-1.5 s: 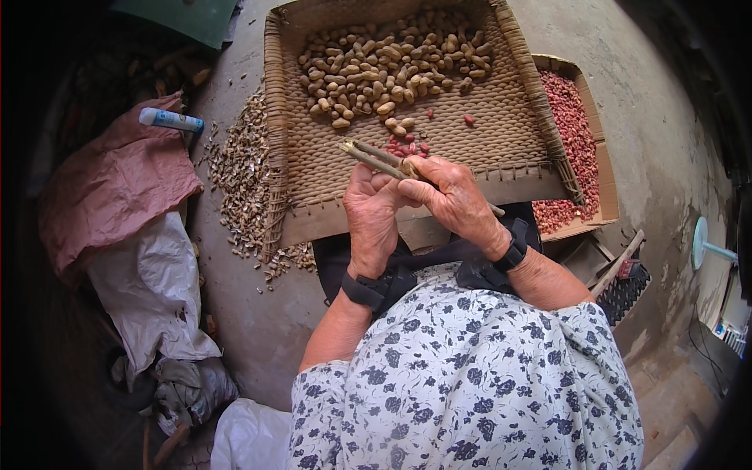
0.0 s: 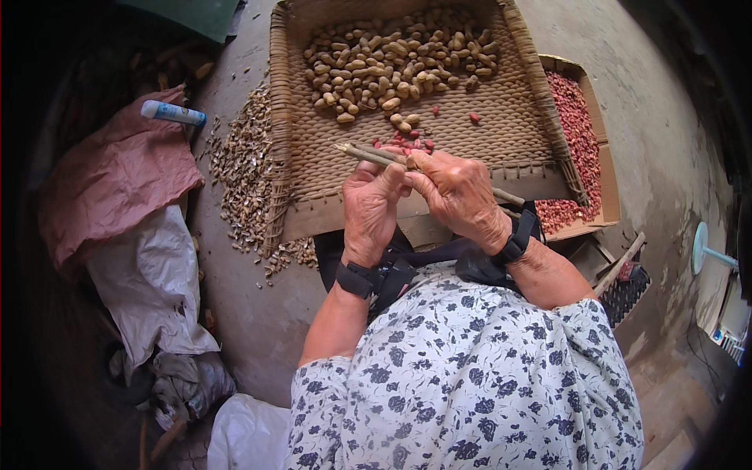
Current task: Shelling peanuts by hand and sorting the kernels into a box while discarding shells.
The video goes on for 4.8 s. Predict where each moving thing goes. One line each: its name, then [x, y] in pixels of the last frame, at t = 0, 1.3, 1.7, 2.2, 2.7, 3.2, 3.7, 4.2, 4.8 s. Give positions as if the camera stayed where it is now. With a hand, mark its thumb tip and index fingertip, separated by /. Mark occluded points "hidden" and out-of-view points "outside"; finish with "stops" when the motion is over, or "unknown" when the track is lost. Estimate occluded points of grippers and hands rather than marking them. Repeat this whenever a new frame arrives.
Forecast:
folded wooden stick tongs: [408, 168] [403, 153] [419, 145] [424, 153] [445, 148] [443, 142] [433, 120] [421, 113] [471, 111]
left hand: [394, 165]/[396, 150] [398, 167]/[403, 156] [407, 169]/[406, 154] [408, 173]/[410, 171] [384, 152]/[384, 147] [359, 147]/[356, 141] [356, 153]/[376, 160] [376, 152]/[387, 157] [387, 162]/[390, 156]
right hand: [409, 177]/[419, 166] [405, 178]/[414, 123] [410, 165]/[407, 160] [411, 165]/[408, 163] [423, 150]/[423, 151] [421, 148]/[423, 149] [415, 130]/[415, 129] [412, 131]/[407, 120] [442, 107]/[443, 102]

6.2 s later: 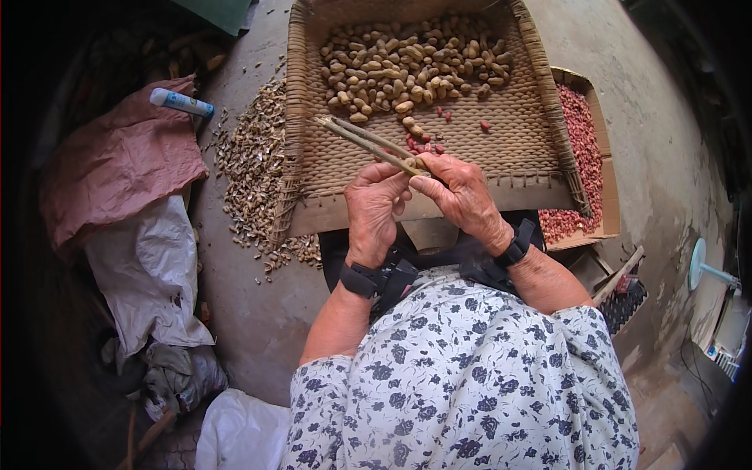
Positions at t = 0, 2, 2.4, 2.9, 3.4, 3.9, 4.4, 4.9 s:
folded wooden stick tongs: [399, 156] [418, 154] [442, 121] [422, 117] [419, 145] [411, 156] stops
peanut pod: hidden hidden hidden hidden [410, 167] [417, 159] [423, 159] [425, 157]
left hand: [405, 172]/[401, 167] [402, 164]/[416, 164] [385, 147]/[384, 138] [354, 148]/[369, 147] [403, 171]/[402, 153] [408, 169]/[414, 173] stops
right hand: [417, 181]/[417, 167] [417, 181]/[417, 167] [431, 143]/[433, 137] [419, 131]/[425, 125] [418, 167]/[418, 166] [420, 180]/[421, 159] [423, 179]/[426, 160] [425, 180]/[431, 171]

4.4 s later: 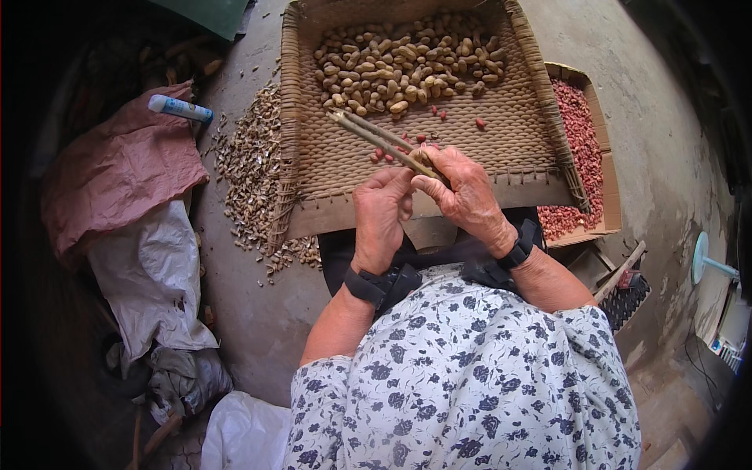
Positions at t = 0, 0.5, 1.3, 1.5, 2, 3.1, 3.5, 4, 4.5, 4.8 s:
folded wooden stick tongs: [405, 156] [407, 159] [418, 152] [422, 142] [433, 138] [448, 127] [476, 118] [517, 117] [475, 66] [476, 69]
handful of empty peanut shells: hidden hidden hidden hidden hidden [389, 178] [373, 179] hidden hidden hidden
left hand: [408, 170]/[414, 175] [408, 172]/[412, 174] [403, 168]/[404, 169] [410, 168]/[412, 168] [415, 169]/[418, 169] [386, 153]/[391, 147] [351, 150]/[368, 148] [211, 161]/[249, 138] [360, 185]/[370, 179] [377, 172]/[388, 167]
right hand: [417, 179]/[420, 159] [419, 179]/[426, 171] [419, 180]/[423, 149] [421, 170]/[418, 153] [419, 168]/[417, 160] [424, 154]/[425, 146] [453, 137]/[455, 132] [490, 122]/[494, 114] [483, 91]/[480, 76] [486, 93]/[483, 82]

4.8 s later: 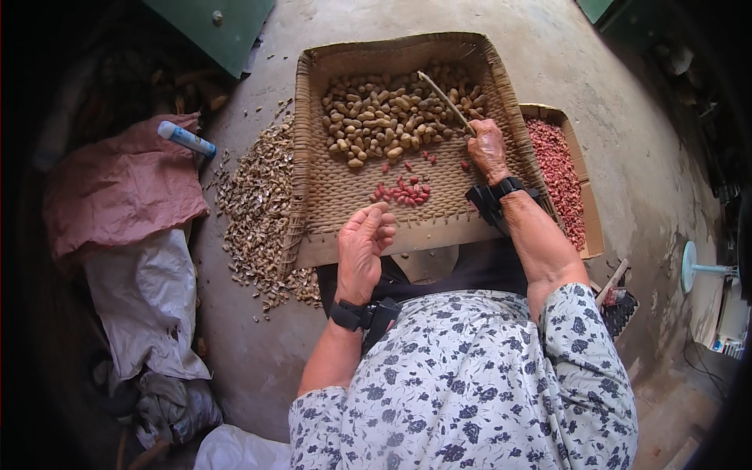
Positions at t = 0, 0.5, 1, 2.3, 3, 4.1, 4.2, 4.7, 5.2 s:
folded wooden stick tongs: [461, 116] [411, 173] [404, 197] [407, 187] [410, 190] [418, 185] [419, 187] [396, 195] [416, 140]
peanut pod: hidden [410, 193] [398, 200] [406, 205] [401, 205] [396, 214] [398, 215] hidden hidden
left hand: [376, 208]/[385, 205] [405, 198]/[406, 190] [387, 199]/[392, 194] [393, 200]/[396, 195] [392, 195]/[401, 190] [382, 206]/[382, 203] [379, 210]/[380, 206] [362, 219]/[364, 213] [350, 212]/[366, 209]
right hand: [469, 137]/[467, 127] [414, 200]/[415, 196] [415, 218]/[419, 188] [420, 204]/[410, 217] [424, 208]/[419, 194] [426, 210]/[429, 196] [425, 214]/[430, 202] [406, 211]/[410, 208] [395, 142]/[394, 146]

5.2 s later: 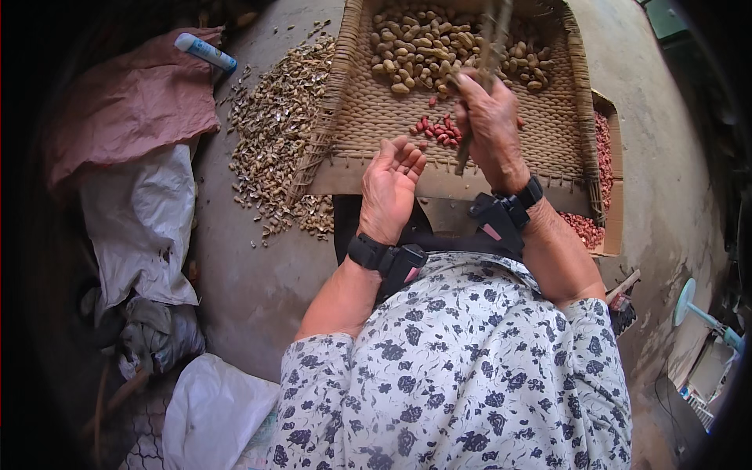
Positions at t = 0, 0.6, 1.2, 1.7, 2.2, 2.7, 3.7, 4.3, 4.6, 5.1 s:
folded wooden stick tongs: [484, 80] [462, 103] [430, 110] [515, 118] [558, 76] [497, 79] [471, 90] [483, 94] [478, 92] [454, 122]
left hand: [384, 142]/[402, 143] [296, 247]/[309, 244] [187, 278]/[198, 264] [277, 177]/[286, 170] [387, 161]/[392, 162] [390, 162]/[395, 162] [400, 160]/[406, 160] [422, 152]/[427, 153] [432, 136]/[437, 136] [458, 137]/[465, 130]
right hand: [459, 75]/[456, 80] [442, 112]/[437, 105] [414, 124]/[411, 117] [501, 118]/[499, 116] [551, 91]/[550, 79] [505, 105]/[495, 88] [486, 114]/[470, 97] [484, 109]/[490, 107] [478, 110]/[484, 108] [468, 147]/[466, 134]

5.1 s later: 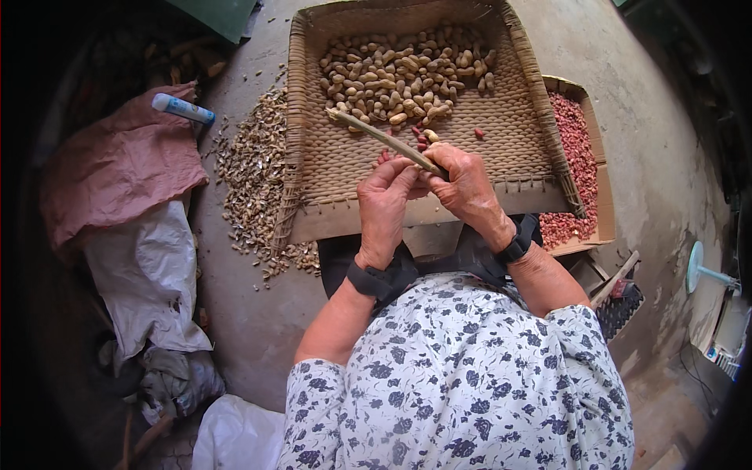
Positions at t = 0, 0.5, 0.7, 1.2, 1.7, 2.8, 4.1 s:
folded wooden stick tongs: [408, 152] [422, 125] [421, 133] [418, 175] [420, 137] [472, 104] [417, 121]
peanut pod: [422, 173] [410, 156] [401, 143] [419, 188] [396, 166] [412, 131] [405, 165]
left hand: [412, 166]/[419, 157] [399, 158]/[405, 149] [390, 147]/[395, 136] [402, 181]/[409, 163] [383, 172]/[390, 157] [395, 133]/[412, 128] [387, 158]/[406, 156]
right hand: [426, 173]/[422, 161] [432, 159]/[431, 135] [432, 170]/[437, 133] [433, 213]/[434, 168] [425, 193]/[425, 162] [437, 142]/[432, 136] [406, 152]/[403, 148]

